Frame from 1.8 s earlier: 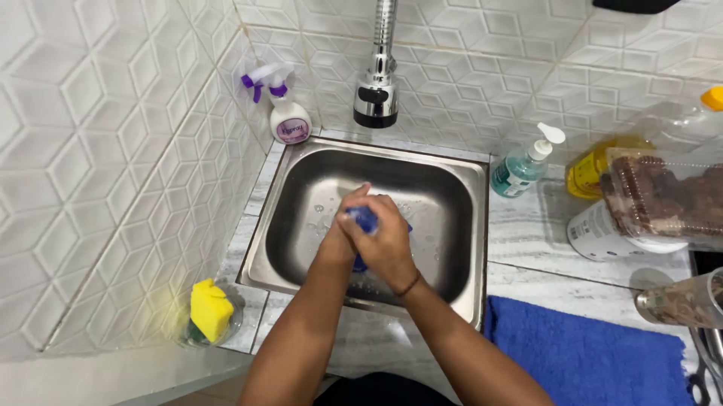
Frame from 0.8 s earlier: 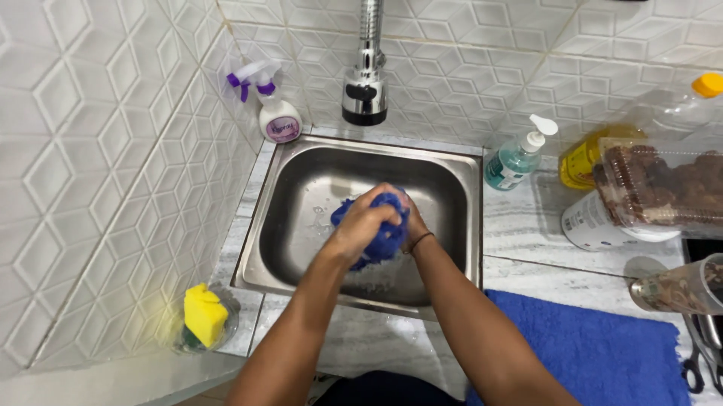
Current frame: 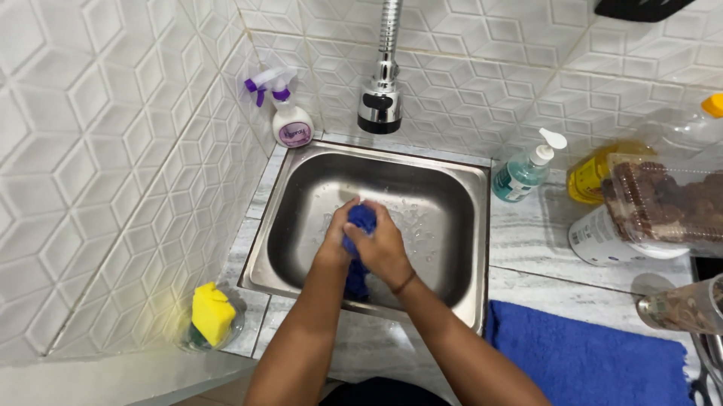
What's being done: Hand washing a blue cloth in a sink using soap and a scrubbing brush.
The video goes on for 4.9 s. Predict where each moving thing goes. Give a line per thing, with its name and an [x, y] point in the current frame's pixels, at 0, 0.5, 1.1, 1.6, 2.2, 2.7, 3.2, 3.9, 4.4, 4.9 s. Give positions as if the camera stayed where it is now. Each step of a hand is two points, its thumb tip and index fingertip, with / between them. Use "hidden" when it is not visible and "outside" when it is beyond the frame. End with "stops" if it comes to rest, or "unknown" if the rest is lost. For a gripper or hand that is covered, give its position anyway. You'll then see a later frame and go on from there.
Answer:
wet blue cloth: [359, 240] [368, 237] [402, 219] [367, 230] [378, 226] [389, 225] [375, 232] [375, 232] [367, 220] [364, 212]
left hand: [355, 197]/[365, 211] [364, 195]/[371, 208] [388, 188]/[405, 176] [350, 206]/[377, 213] [379, 204]/[385, 210] [395, 192]/[394, 188] [375, 223]/[356, 204] [371, 189]/[382, 191] [344, 171]/[367, 175] [351, 178]/[362, 182]
right hand: [348, 224]/[362, 203] [369, 189]/[380, 196] [415, 180]/[397, 183] [364, 199]/[367, 192] [386, 183]/[395, 191] [399, 196]/[396, 195] [385, 177]/[384, 189] [371, 188]/[382, 187] [380, 186]/[370, 193] [375, 174]/[374, 177]

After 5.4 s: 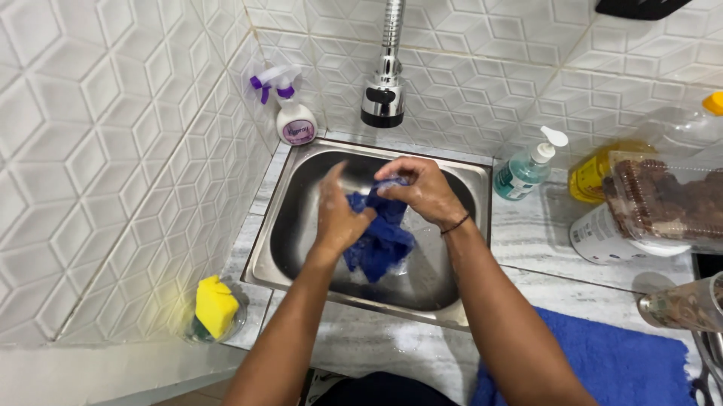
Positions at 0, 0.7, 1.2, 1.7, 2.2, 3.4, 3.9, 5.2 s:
wet blue cloth: [380, 232] [366, 216] [358, 224] [377, 222] [371, 247] [380, 227] [358, 196] [376, 214]
left hand: [372, 205]/[342, 163] [357, 159]/[350, 158] [317, 192]/[300, 155] [385, 225]/[385, 211] [359, 237]/[373, 211] [385, 160]/[392, 172] [354, 140]/[354, 138] [348, 195]/[364, 196]
right hand: [381, 194]/[379, 178] [381, 227]/[375, 201] [426, 190]/[421, 182] [400, 172]/[391, 161] [371, 233]/[364, 206] [396, 132]/[390, 149] [368, 243]/[370, 232] [411, 197]/[373, 210]

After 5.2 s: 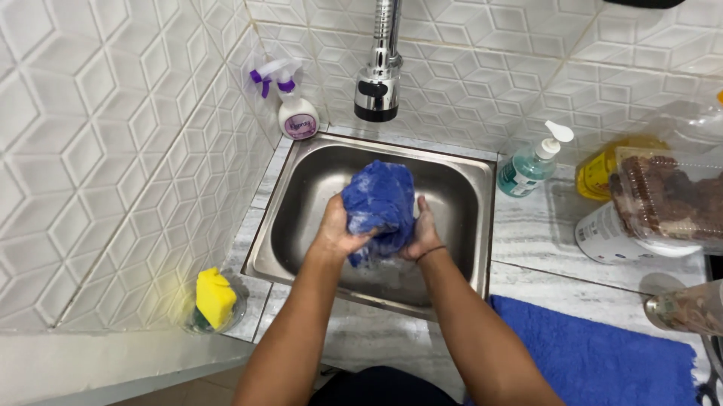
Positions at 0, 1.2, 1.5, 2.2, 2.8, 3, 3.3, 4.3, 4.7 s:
wet blue cloth: [380, 208] [379, 209] [382, 216] [369, 214] [379, 214] [363, 215] [372, 218] [368, 219] [368, 225]
left hand: [351, 188]/[367, 189] [373, 162]/[377, 166] [394, 181]/[392, 172] [354, 189]/[381, 192] [359, 183]/[377, 190] [342, 173]/[355, 186] [368, 166]/[362, 159] [355, 188]/[383, 193] [364, 171]/[368, 182]
right hand: [415, 191]/[377, 203] [395, 161]/[393, 169] [407, 163]/[376, 178] [364, 192]/[373, 186] [375, 171]/[390, 175] [358, 194]/[375, 198] [395, 208]/[389, 217] [376, 194]/[377, 178] [376, 181]/[380, 184]

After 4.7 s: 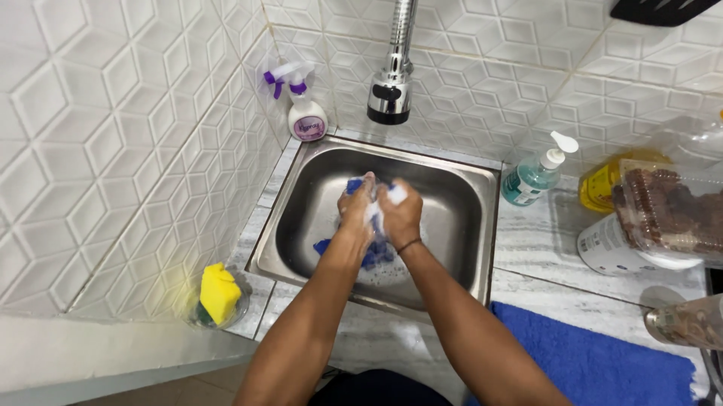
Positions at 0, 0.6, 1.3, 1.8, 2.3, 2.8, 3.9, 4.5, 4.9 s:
wet blue cloth: [371, 229] [393, 209] [380, 212] [381, 223] [382, 217] [382, 207] [363, 215] [369, 218] [382, 217]
left hand: [369, 175]/[372, 187] [385, 167]/[390, 170] [367, 194]/[383, 215] [368, 200]/[382, 206] [369, 173]/[379, 178] [378, 203]/[380, 169] [366, 193]/[389, 199] [365, 189]/[369, 191] [387, 201]/[389, 186]
right hand: [381, 186]/[385, 188] [412, 168]/[405, 176] [381, 187]/[391, 174] [382, 195]/[388, 188] [396, 211]/[397, 216] [403, 200]/[408, 190] [356, 222]/[364, 209] [372, 212]/[373, 219] [408, 227]/[400, 208]

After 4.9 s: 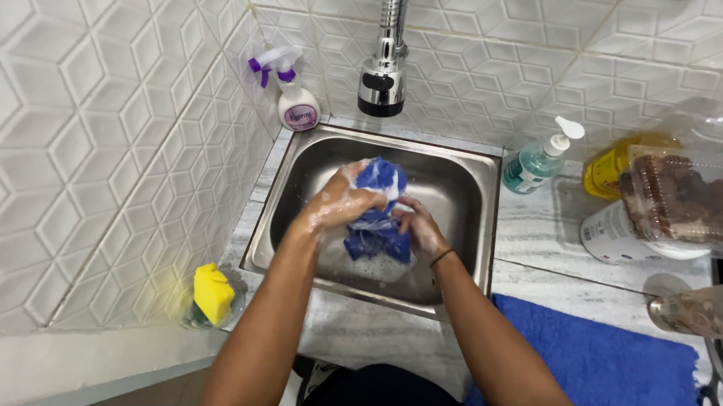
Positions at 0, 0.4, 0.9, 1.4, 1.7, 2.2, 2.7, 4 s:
wet blue cloth: [378, 211] [379, 202] [356, 224] [374, 204] [371, 193] [352, 213] [361, 198] [355, 194]
left hand: [382, 196]/[384, 180] [370, 203]/[353, 188] [360, 195]/[376, 204] [367, 160]/[377, 168] [367, 190]/[369, 174] [349, 189]/[363, 191] [347, 163]/[364, 177] [316, 174]/[316, 126]
right hand: [405, 219]/[397, 199] [421, 165]/[409, 164] [343, 225]/[362, 219] [401, 158]/[400, 164] [407, 139]/[385, 151] [334, 215]/[347, 198] [350, 182]/[358, 188] [434, 136]/[430, 134]

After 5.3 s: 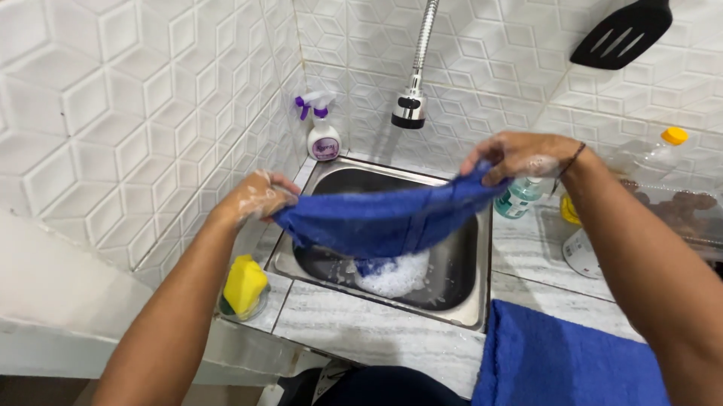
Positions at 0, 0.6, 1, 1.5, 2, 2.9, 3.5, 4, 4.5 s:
wet blue cloth: [384, 220] [372, 256] stops
left hand: [295, 197]/[297, 188] [344, 221]/[344, 212] [316, 201]/[336, 197] outside outside [227, 87]/[271, 72] [117, 373]/[166, 326] outside outside
right hand: [484, 182]/[465, 171] [423, 235]/[419, 229] [370, 221]/[363, 206] outside outside [333, 63]/[289, 76] [245, 303]/[202, 332] outside [70, 380]/[50, 399]

